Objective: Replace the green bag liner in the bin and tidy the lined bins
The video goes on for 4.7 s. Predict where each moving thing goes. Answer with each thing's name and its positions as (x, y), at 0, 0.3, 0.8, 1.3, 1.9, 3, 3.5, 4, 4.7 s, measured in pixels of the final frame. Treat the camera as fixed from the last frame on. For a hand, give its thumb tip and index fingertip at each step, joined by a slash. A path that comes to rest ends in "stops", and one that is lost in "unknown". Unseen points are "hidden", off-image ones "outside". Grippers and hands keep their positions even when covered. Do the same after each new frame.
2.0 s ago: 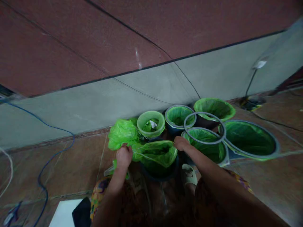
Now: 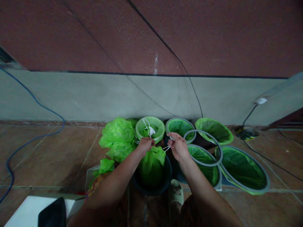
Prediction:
filled green drawstring bag: (152, 165) (156, 171) (153, 167) (153, 167) (155, 168) (153, 165) stops
left hand: (155, 140)/(156, 143) (166, 159)/(169, 161) (162, 147)/(160, 153) (158, 147)/(162, 147) (161, 143)/(165, 142) (157, 143)/(158, 144) (151, 143)/(151, 148) (165, 153)/(161, 152) (159, 145)/(159, 145)
right hand: (170, 133)/(171, 135) (167, 131)/(166, 132) (160, 145)/(161, 149) (162, 145)/(162, 149) (160, 145)/(158, 145) (176, 136)/(175, 137) (175, 141)/(175, 143) (165, 141)/(163, 145) (159, 147)/(161, 151)

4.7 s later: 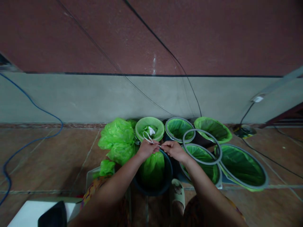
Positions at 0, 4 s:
filled green drawstring bag: (152, 167) (156, 177)
left hand: (160, 145)/(160, 145) (159, 159)/(159, 148)

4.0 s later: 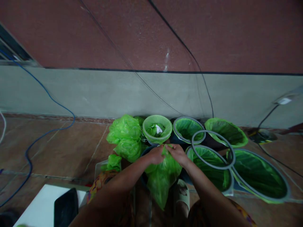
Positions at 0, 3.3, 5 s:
filled green drawstring bag: (162, 175) (123, 113) (123, 113)
empty green bag liner: (113, 163) hidden (172, 139)
right hand: (165, 145)/(165, 151) (153, 154)/(151, 154) (187, 141)/(181, 135)

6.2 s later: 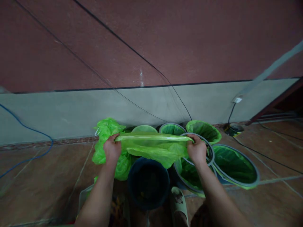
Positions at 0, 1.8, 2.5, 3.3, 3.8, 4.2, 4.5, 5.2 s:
empty green bag liner: (154, 148) (163, 137) (169, 170) (181, 163) (185, 130) (143, 181) (153, 189) outside
left hand: (119, 142)/(120, 134) (87, 162)/(83, 164) (130, 174)/(133, 174) (121, 164)/(127, 155) (100, 171)/(103, 156) (91, 164)/(90, 159) (102, 172)/(113, 175) (124, 221)/(127, 208)
right hand: (189, 141)/(186, 135) outside (155, 184)/(152, 178) (263, 177)/(255, 169) (252, 220)/(233, 205) outside outside outside

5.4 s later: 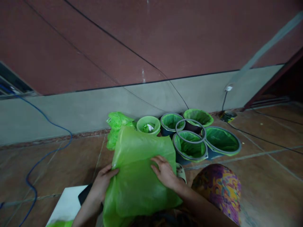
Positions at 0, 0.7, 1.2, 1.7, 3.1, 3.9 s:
empty green bag liner: (141, 173) (117, 192) (132, 180) (173, 154) (202, 171) (194, 172)
left hand: (120, 171)/(120, 166) (84, 208)/(84, 205) (97, 185)/(96, 185) (130, 139)/(124, 127) (155, 153)/(158, 152) (192, 161)/(191, 163)
right hand: (153, 165)/(151, 160) (146, 164)/(146, 162) (162, 152)/(161, 150) (233, 142)/(226, 130) (260, 170)/(246, 160) (211, 164)/(205, 130)

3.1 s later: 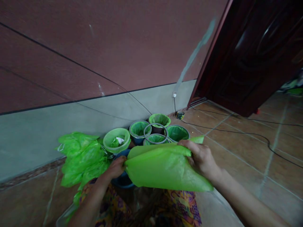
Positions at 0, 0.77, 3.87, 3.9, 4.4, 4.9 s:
empty green bag liner: (163, 167) (155, 171) (125, 165) (127, 165) (131, 166) (131, 162)
left hand: (125, 167)/(129, 165) (154, 162)/(155, 164) (122, 165)/(121, 168) (125, 166)/(124, 168) (123, 166)/(127, 157) (123, 162)/(122, 157)
right hand: (186, 151)/(178, 147) (161, 159)/(154, 132) (140, 162)/(136, 160) (139, 161)/(135, 159) (135, 161)/(135, 163) (141, 161)/(140, 161)

